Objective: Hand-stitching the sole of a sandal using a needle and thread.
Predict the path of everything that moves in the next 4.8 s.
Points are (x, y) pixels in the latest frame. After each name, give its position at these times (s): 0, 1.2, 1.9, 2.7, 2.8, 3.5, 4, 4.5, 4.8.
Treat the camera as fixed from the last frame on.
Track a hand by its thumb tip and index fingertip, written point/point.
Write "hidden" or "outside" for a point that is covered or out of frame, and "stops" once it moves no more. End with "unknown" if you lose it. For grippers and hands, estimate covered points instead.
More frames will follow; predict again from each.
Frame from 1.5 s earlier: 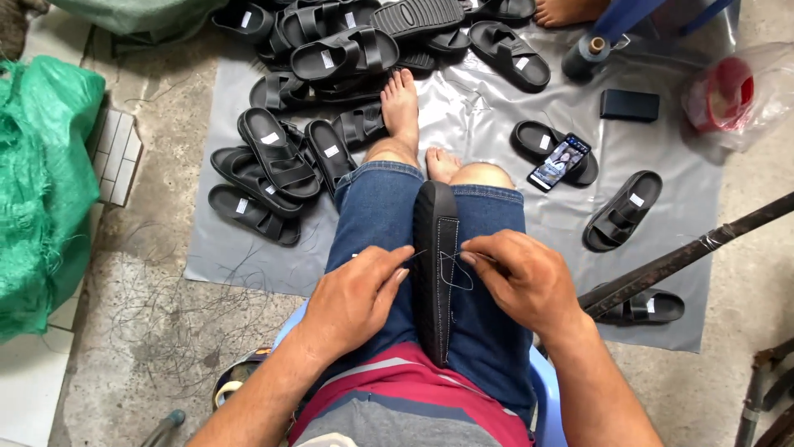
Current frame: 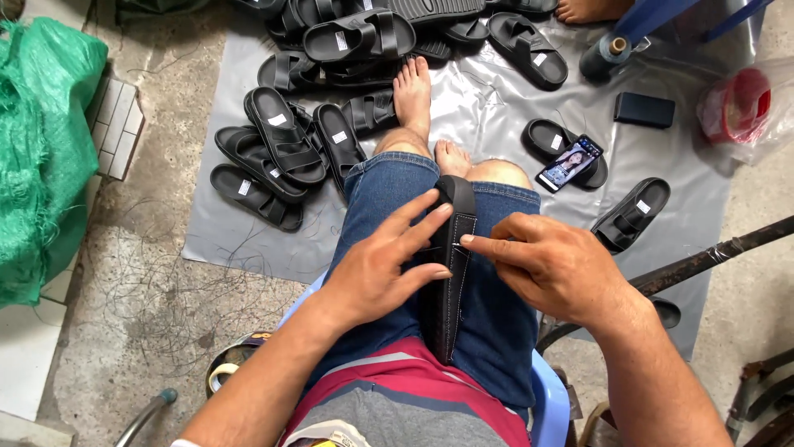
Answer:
stitching awl needle: hidden hidden (447, 244) hidden hidden hidden (499, 278) (488, 254) (483, 240)
thin stitching thread: (457, 250) hidden (461, 255) hidden hidden hidden (465, 258) (469, 261) (460, 255)
left hand: (443, 270)/(445, 208) (450, 263)/(449, 204) (441, 264)/(434, 207) (434, 258)/(448, 223) (428, 257)/(466, 221) (462, 256)/(470, 246) (450, 281)/(456, 270) (419, 254)/(433, 235) (412, 307)/(425, 312)
right hand: (498, 258)/(468, 243) (501, 258)/(467, 242) (473, 250)/(464, 243) (476, 254)/(463, 240) (481, 258)/(462, 240) (482, 279)/(481, 249) (479, 275)/(482, 278) (484, 254)/(479, 242) (467, 228)/(465, 220)

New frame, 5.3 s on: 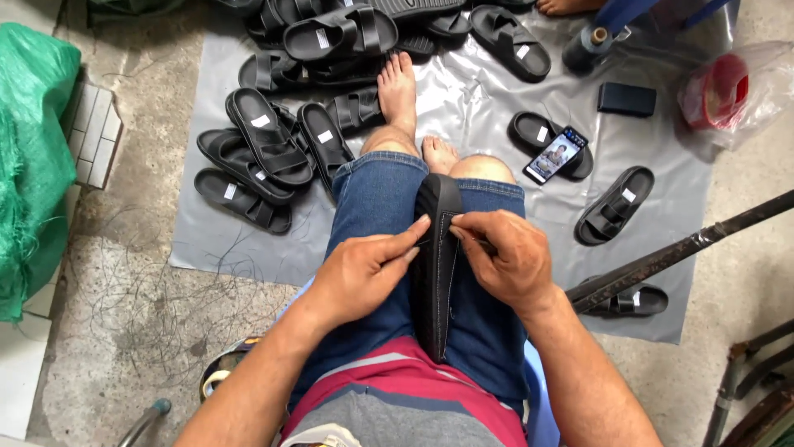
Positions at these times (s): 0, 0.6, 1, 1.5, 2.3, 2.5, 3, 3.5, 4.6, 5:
stitching awl needle: (478, 242) (449, 241) (449, 237) (444, 236) (436, 233) (440, 232) hidden hidden (478, 268) (538, 266)
thin stitching thread: (427, 242) (415, 246) (451, 252) (449, 249) (445, 245) (426, 243) hidden hidden (451, 255) (456, 261)
left hand: (417, 258)/(425, 232) (369, 229)/(374, 195) (434, 257)/(435, 198) (438, 258)/(440, 201) (438, 257)/(423, 193) (403, 253)/(407, 245) (413, 263)/(422, 258) (414, 252)/(451, 213) (435, 276)/(441, 267) (425, 277)/(431, 266)
right hand: (456, 230)/(455, 224) (488, 254)/(460, 241) (486, 252)/(455, 235) (482, 261)/(456, 232) (461, 241)/(451, 232) (468, 245)/(453, 235) (472, 250)/(451, 233) (476, 258)/(452, 236) (458, 262)/(471, 255) (504, 266)/(507, 269)

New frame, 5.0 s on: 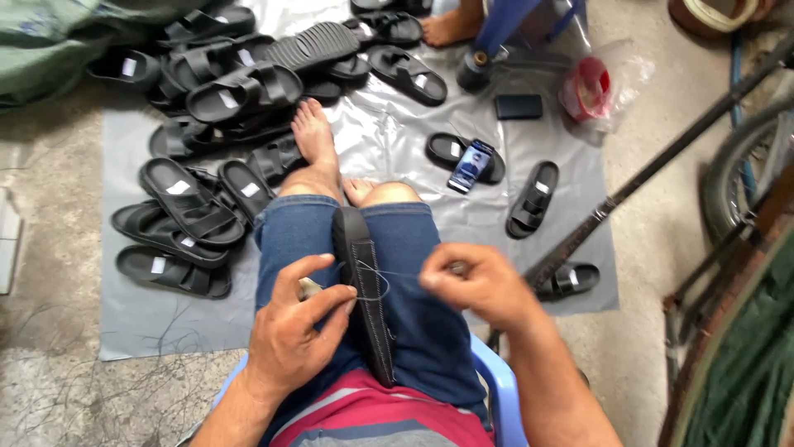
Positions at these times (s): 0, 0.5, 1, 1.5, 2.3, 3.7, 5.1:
black sandal with stitched sole: (365, 296) (365, 296) (357, 296) (355, 296) (352, 291) (350, 290) (357, 299)
stitching awl needle: (452, 268) (394, 264) (393, 253) hidden hidden (360, 249) hidden
thin stitching thread: (377, 281) (366, 280) (339, 269) (376, 266) (368, 264) (339, 267) hidden
left hand: (350, 302)/(353, 291) (319, 294)/(328, 273) (343, 305)/(330, 248) (231, 264)/(254, 260) (354, 276)/(341, 218) (317, 281)/(322, 275) (341, 272)/(361, 218)
right hand: (422, 275)/(427, 277) (382, 262)/(380, 256) (370, 246)/(367, 239) (397, 272)/(386, 249) (403, 254)/(365, 250) (385, 255)/(371, 248) (391, 261)/(368, 247)

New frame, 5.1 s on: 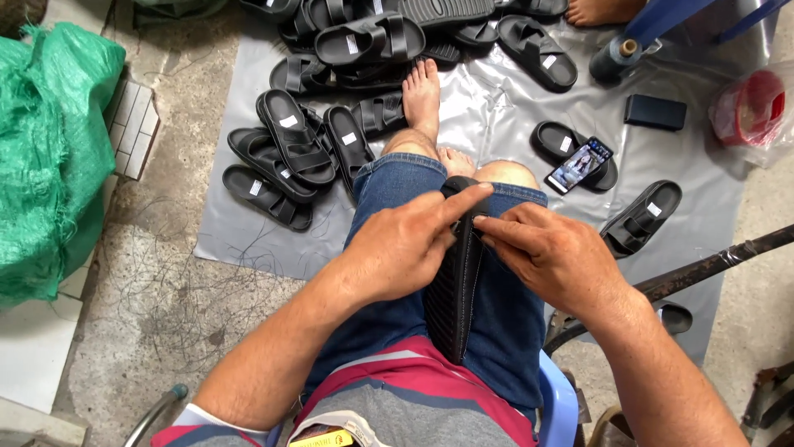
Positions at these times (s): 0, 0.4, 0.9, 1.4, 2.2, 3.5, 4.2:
black sandal with stitched sole: (454, 271) (455, 273) (463, 271) (461, 269) (455, 272) (455, 287) (450, 266)
stitching awl needle: hidden hidden (525, 249) (530, 221) (538, 178) (500, 293) (502, 303)
thin stitching thread: hidden (494, 260) (484, 241) (480, 251) (480, 235) (473, 285) (467, 262)
left hand: (447, 240)/(483, 191) (476, 250)/(482, 207) (470, 240)/(475, 233) (450, 258)/(458, 234) (434, 243)/(455, 213) (444, 302)/(437, 250) (447, 287)/(439, 231)
right hand: (495, 243)/(476, 223) (562, 243)/(532, 210) (498, 236)/(496, 250) (509, 249)/(504, 245) (507, 197)/(507, 202) (478, 301)/(478, 310) (484, 298)/(482, 306)

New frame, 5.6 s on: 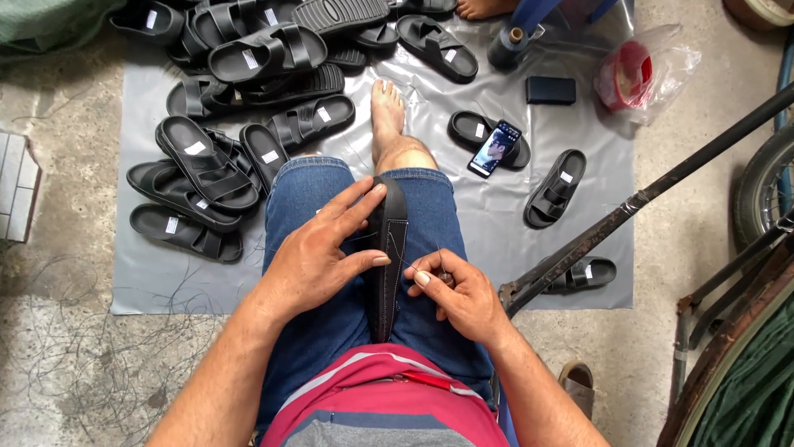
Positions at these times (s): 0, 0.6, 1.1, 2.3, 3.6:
black sandal with stitched sole: (386, 260) (384, 260) (382, 258) (381, 248) (369, 251)
stitching awl needle: (442, 273) (422, 249) (403, 228) hidden (373, 223)
thin stitching thread: (399, 251) (386, 235) (391, 234) hidden hidden
left hand: (387, 261)/(383, 187) (394, 256)/(385, 192) (388, 249)/(379, 192) (397, 240)/(384, 188) (343, 252)/(350, 252)
right hand: (416, 274)/(414, 278) (460, 282)/(453, 256) (440, 239)/(414, 225) (437, 229)/(406, 215) (403, 236)/(389, 221)

